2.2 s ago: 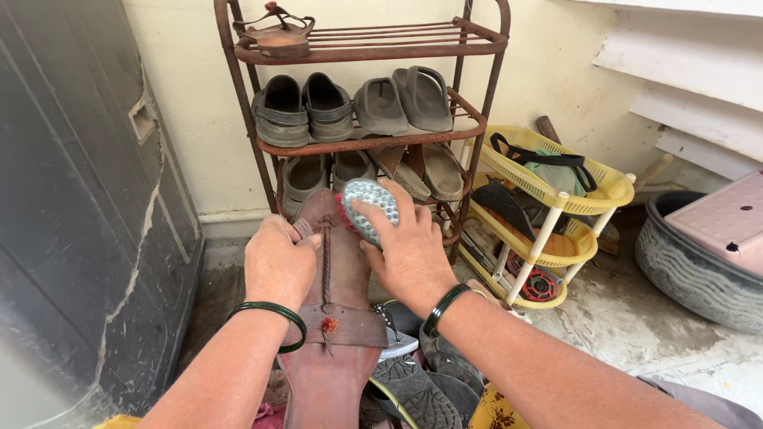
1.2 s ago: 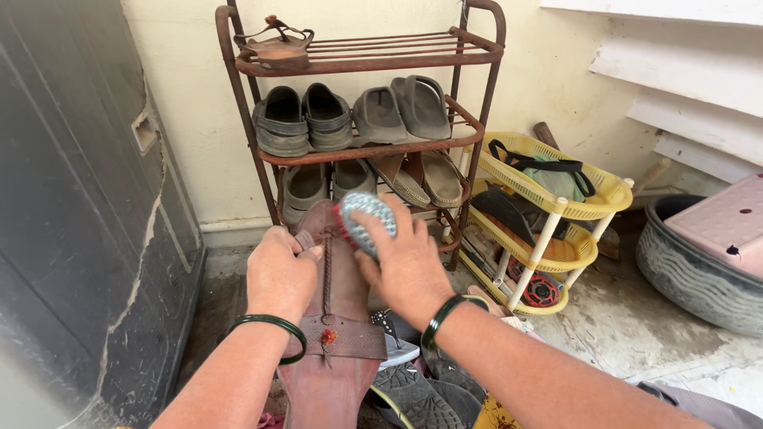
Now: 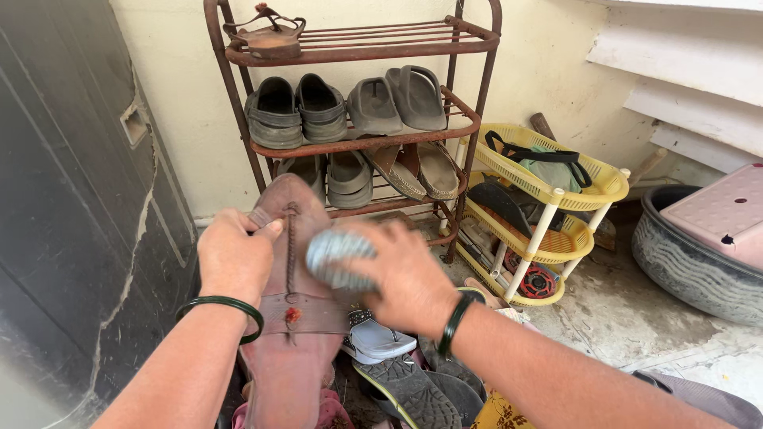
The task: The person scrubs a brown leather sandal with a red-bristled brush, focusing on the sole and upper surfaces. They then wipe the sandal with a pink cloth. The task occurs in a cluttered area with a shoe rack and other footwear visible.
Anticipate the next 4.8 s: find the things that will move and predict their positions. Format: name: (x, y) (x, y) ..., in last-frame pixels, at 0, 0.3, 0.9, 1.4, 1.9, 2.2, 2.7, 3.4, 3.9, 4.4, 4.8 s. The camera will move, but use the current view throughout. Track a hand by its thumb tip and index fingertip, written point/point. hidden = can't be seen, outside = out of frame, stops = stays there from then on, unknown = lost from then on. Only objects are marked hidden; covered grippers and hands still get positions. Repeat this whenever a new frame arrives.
brown leather sandal: (292, 302) (303, 300) (300, 308) (303, 308) (305, 312) (302, 309) (302, 314) (313, 307) (310, 307) (313, 301) (307, 280)
oval red-bristled scrub brush: (341, 260) (343, 259) (348, 254) (354, 248) (364, 237) (346, 274) (342, 283) (371, 219) (377, 215) (374, 210) (387, 227)
left hand: (279, 225)/(258, 235) (285, 224)/(263, 234) (294, 235)/(270, 243) (296, 233)/(272, 243) (304, 234)/(278, 242) (296, 228)/(279, 239) (285, 219)/(283, 238) (287, 217)/(281, 238) (286, 216)/(280, 236) (280, 213)/(277, 232) (248, 195)/(251, 214)
right hand: (376, 300)/(339, 272) (364, 298)/(330, 264) (383, 295)/(341, 273) (380, 292)/(338, 257) (377, 272)/(344, 241) (373, 314)/(328, 290) (369, 320)/(323, 296) (376, 259)/(348, 212) (381, 258)/(355, 207) (371, 249)/(357, 198) (389, 208)/(366, 199)

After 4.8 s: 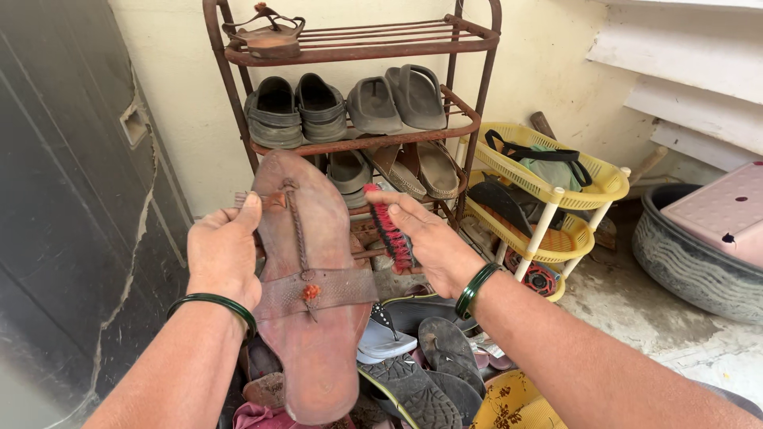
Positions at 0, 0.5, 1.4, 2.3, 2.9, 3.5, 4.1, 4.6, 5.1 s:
brown leather sandal: (310, 281) (331, 286) (311, 270) (329, 284) (338, 291) (335, 253) (315, 264) (296, 259) (308, 280)
oval red-bristled scrub brush: (391, 229) (392, 256) (400, 195) (383, 234) (382, 235) (357, 211) (375, 213) (342, 254) (349, 263)
left hand: (253, 195)/(256, 214) (284, 197)/(283, 217) (249, 187)/(252, 204) (274, 201)/(278, 212) (327, 229)/(316, 196) (328, 250)/(307, 200) (282, 237)/(256, 170) (260, 226)/(237, 166) (258, 204)/(264, 188)
right hand: (393, 210)/(371, 201) (354, 248)/(359, 235) (486, 179)/(405, 166) (362, 236)/(373, 214) (363, 233)/(372, 218) (355, 244)/(346, 194) (387, 233)/(392, 183) (354, 284)/(342, 223) (344, 272)/(348, 250)

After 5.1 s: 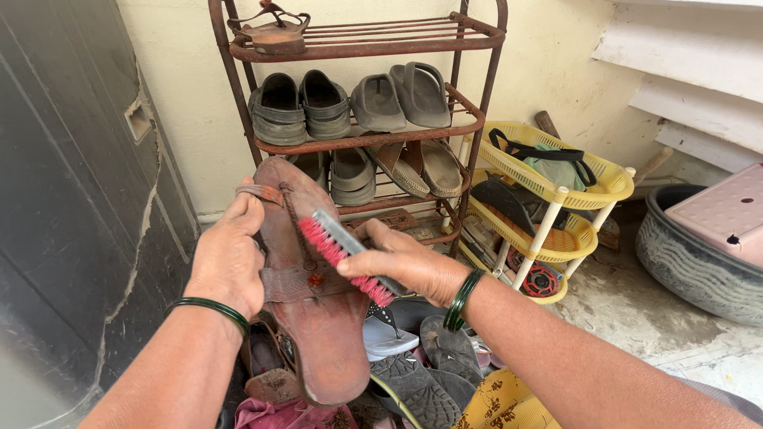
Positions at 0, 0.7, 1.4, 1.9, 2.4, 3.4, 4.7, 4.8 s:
brown leather sandal: (308, 274) (334, 204) (326, 244) (290, 259) (272, 236) (252, 206) (243, 201) (274, 213)
oval red-bristled scrub brush: (349, 257) (407, 193) (396, 203) (365, 208) (313, 256) (295, 246) (285, 235) (279, 200)
left hand: (257, 198)/(263, 183) (295, 193)/(296, 174) (321, 218)/(287, 210) (241, 235)/(232, 232) (257, 221)/(248, 235) (187, 177)/(272, 172) (223, 165)/(268, 175) (270, 183)/(290, 183)
right hand: (344, 266)/(348, 244) (417, 166)/(401, 184) (411, 176)/(394, 199) (392, 210)/(364, 186) (314, 291)/(297, 253) (326, 300)/(307, 217) (299, 274)/(294, 230) (322, 267)/(307, 226)

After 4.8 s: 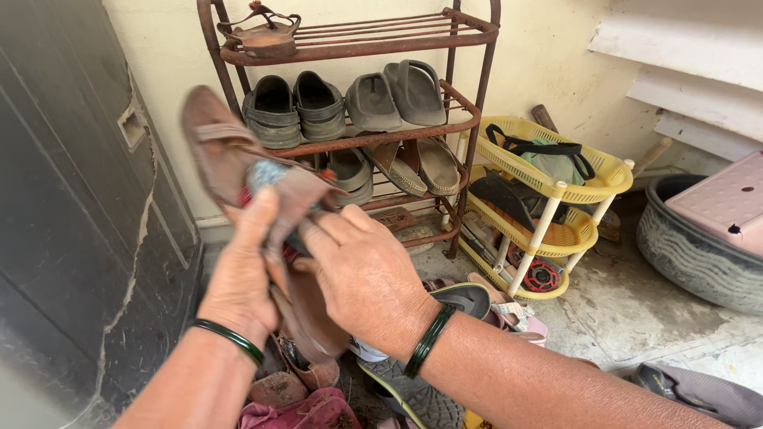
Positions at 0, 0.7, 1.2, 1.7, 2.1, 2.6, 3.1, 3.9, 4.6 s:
brown leather sandal: (272, 217) (290, 236) (291, 237) (277, 227) (279, 228) (272, 229) (278, 240) (236, 229) (253, 224)
oval red-bristled scrub brush: (277, 205) (290, 212) (281, 205) (271, 198) (274, 192) (277, 201) (258, 195) (272, 259) (265, 227)
left hand: (267, 188)/(288, 187) (282, 196)/(311, 203) (281, 202)/(308, 208) (262, 197)/(293, 194) (269, 202)/(298, 197) (263, 202)/(288, 198) (248, 203)/(298, 205) (241, 190)/(262, 199) (263, 188)/(276, 200)
right hand: (319, 270)/(304, 230) (317, 263)/(316, 241) (317, 263)/(311, 237) (309, 265)/(294, 229) (307, 263)/(300, 228) (301, 278)/(296, 247) (309, 268)/(290, 230) (285, 303)/(274, 263) (285, 274)/(278, 249)

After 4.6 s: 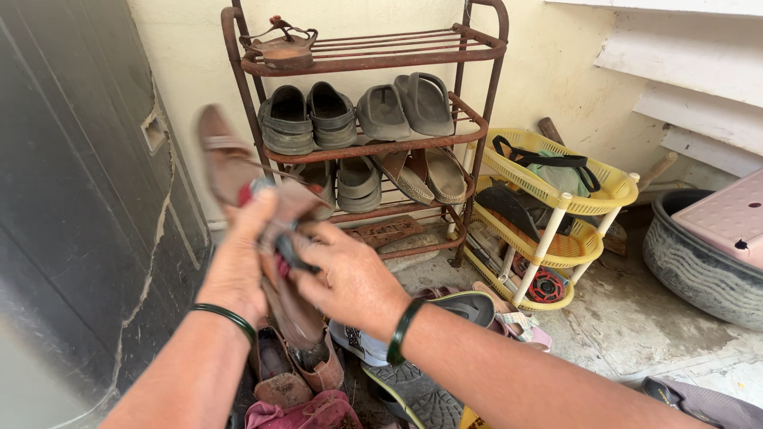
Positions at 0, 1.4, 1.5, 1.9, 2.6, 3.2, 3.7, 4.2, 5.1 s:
brown leather sandal: (266, 226) (292, 250) (278, 249) (295, 247) (283, 239) (254, 242) (246, 236) (287, 237) (193, 170)
oval red-bristled scrub brush: (278, 229) (297, 231) (297, 256) (303, 219) (285, 205) (248, 224) (262, 239) (296, 202) (340, 243)
left hand: (277, 191)/(288, 203) (293, 210)/(312, 216) (279, 205)/(301, 216) (298, 211)/(318, 221) (276, 201)/(304, 203) (220, 196)/(282, 201) (235, 202)/(282, 207) (289, 207)/(311, 208) (224, 179)/(217, 157)
right hand: (296, 276)/(290, 250) (308, 282)/(312, 249) (308, 287)/(294, 252) (312, 274)/(321, 255) (309, 266)/(297, 233) (313, 276)/(267, 231) (295, 304)/(272, 245) (311, 276)/(319, 252) (381, 218)/(374, 218)

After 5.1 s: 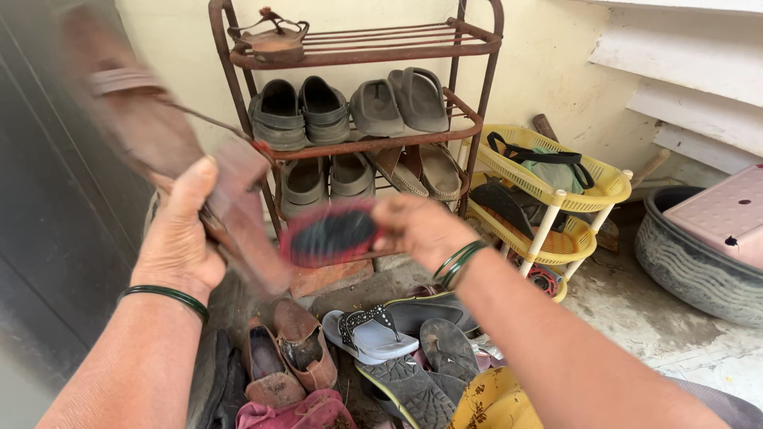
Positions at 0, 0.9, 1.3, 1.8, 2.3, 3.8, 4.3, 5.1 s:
brown leather sandal: (179, 155) (174, 165) (166, 161) (185, 186) (160, 184) (202, 202) (221, 221) (192, 206)
oval red-bristled scrub brush: (334, 234) (314, 251) (316, 244) (309, 248) (278, 217) (263, 231) (275, 236) (364, 160)
left hand: (212, 165)/(205, 142) (190, 166)/(198, 150) (188, 165)/(199, 150) (178, 162)/(202, 157) (126, 151)/(181, 141) (180, 174)/(232, 163) (205, 184)/(238, 174) (139, 170)/(185, 149)
right hand: (375, 209)/(369, 209) (362, 227)/(361, 234) (367, 235)/(361, 237) (357, 231)/(355, 240) (319, 253)/(328, 231) (280, 276)/(309, 247) (297, 280)/(316, 242) (419, 174)/(378, 172)

